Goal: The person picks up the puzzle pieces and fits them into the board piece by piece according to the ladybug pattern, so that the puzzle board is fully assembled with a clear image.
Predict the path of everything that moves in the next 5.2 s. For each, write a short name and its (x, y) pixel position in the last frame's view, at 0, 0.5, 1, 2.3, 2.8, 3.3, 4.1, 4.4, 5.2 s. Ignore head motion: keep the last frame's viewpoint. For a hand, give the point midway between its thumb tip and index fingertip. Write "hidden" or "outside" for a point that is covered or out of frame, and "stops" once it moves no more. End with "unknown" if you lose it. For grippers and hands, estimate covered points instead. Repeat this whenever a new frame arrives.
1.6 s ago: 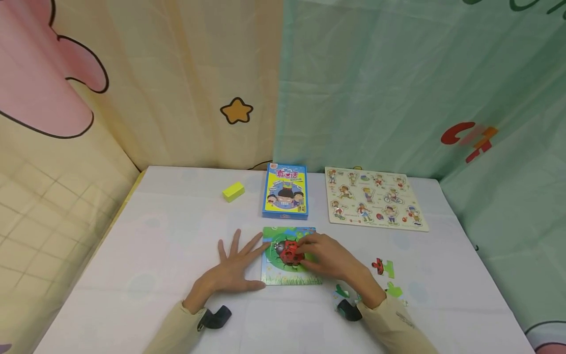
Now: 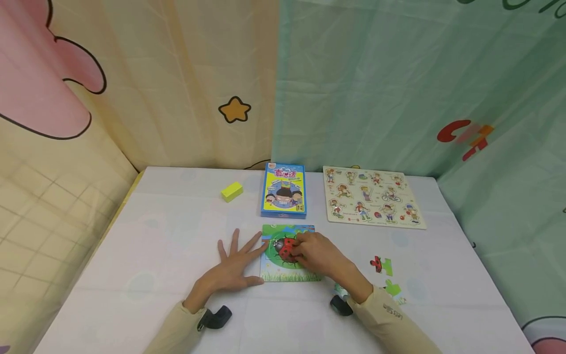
red and green puzzle piece: (381, 265) (381, 265) (381, 265) (382, 269) (354, 256) (309, 252) (303, 249) stops
right hand: (290, 259) (299, 255) (354, 261) (378, 269) (351, 255) (306, 251) (295, 249) (296, 249) (299, 253)

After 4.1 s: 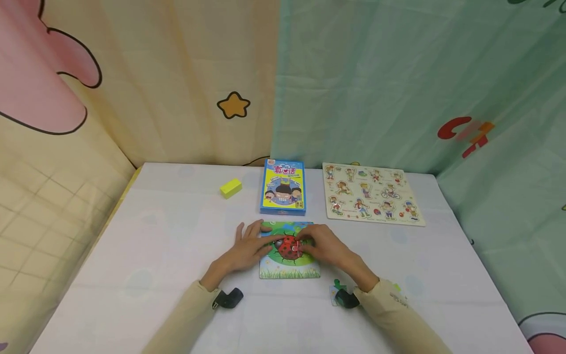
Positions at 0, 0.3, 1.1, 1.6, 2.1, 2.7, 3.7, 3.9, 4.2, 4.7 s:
right hand: (295, 246) (296, 247) (298, 251) (297, 251) (297, 251) (296, 251) (296, 251) (296, 252) (302, 253) (308, 266)

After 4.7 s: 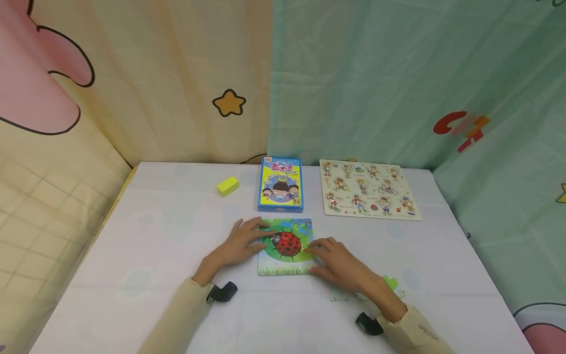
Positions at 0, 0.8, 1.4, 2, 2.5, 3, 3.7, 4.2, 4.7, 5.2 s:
pale corner puzzle piece with dark green tab: (338, 294) (338, 290) (321, 279) (290, 264) (276, 264) (269, 264) stops
left hand: (268, 241) (264, 247) (264, 248) (264, 248) (264, 249) (266, 253) stops
right hand: (306, 263) (333, 291) (318, 286) (286, 271) (272, 268) (268, 268) (267, 267) (270, 265) (274, 263) (302, 267)

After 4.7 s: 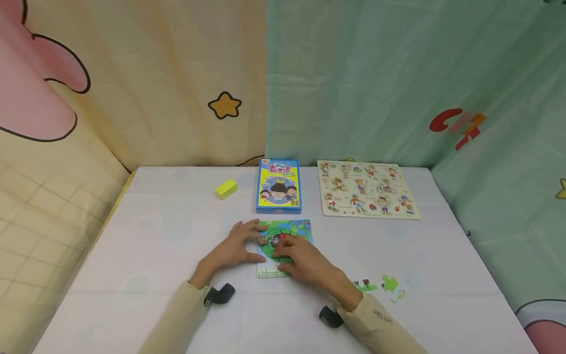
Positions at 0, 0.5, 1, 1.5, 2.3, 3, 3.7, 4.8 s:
green puzzle piece with black ladybug legs: (365, 286) (365, 286) (365, 286) (365, 288) (355, 277) (325, 266) (291, 263) (285, 264)
right hand: (273, 265) (301, 268) (347, 286) (362, 291) (355, 281) (324, 271) (291, 269) (285, 269)

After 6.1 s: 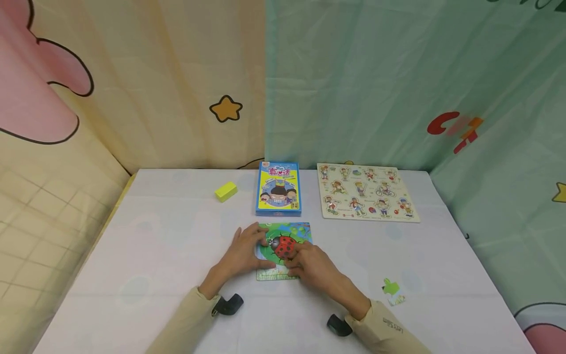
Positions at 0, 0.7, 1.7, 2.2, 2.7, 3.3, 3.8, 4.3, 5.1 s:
light green corner puzzle piece: (393, 290) (393, 290) (393, 290) (390, 289) (358, 270) (310, 265) (303, 265) stops
right hand: (284, 272) (296, 270) (383, 291) (385, 293) (353, 277) (307, 270) (299, 271) stops

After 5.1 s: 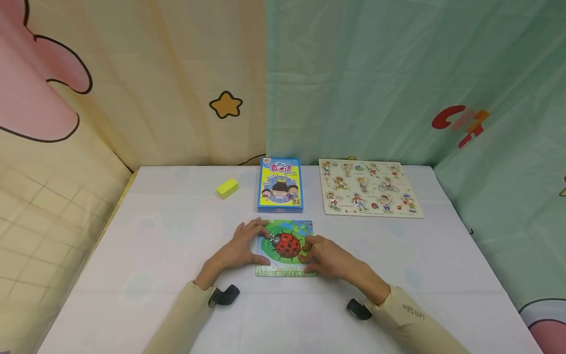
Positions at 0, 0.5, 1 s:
left hand: (267, 253) (268, 254) (262, 241)
right hand: (301, 269) (302, 267) (316, 248)

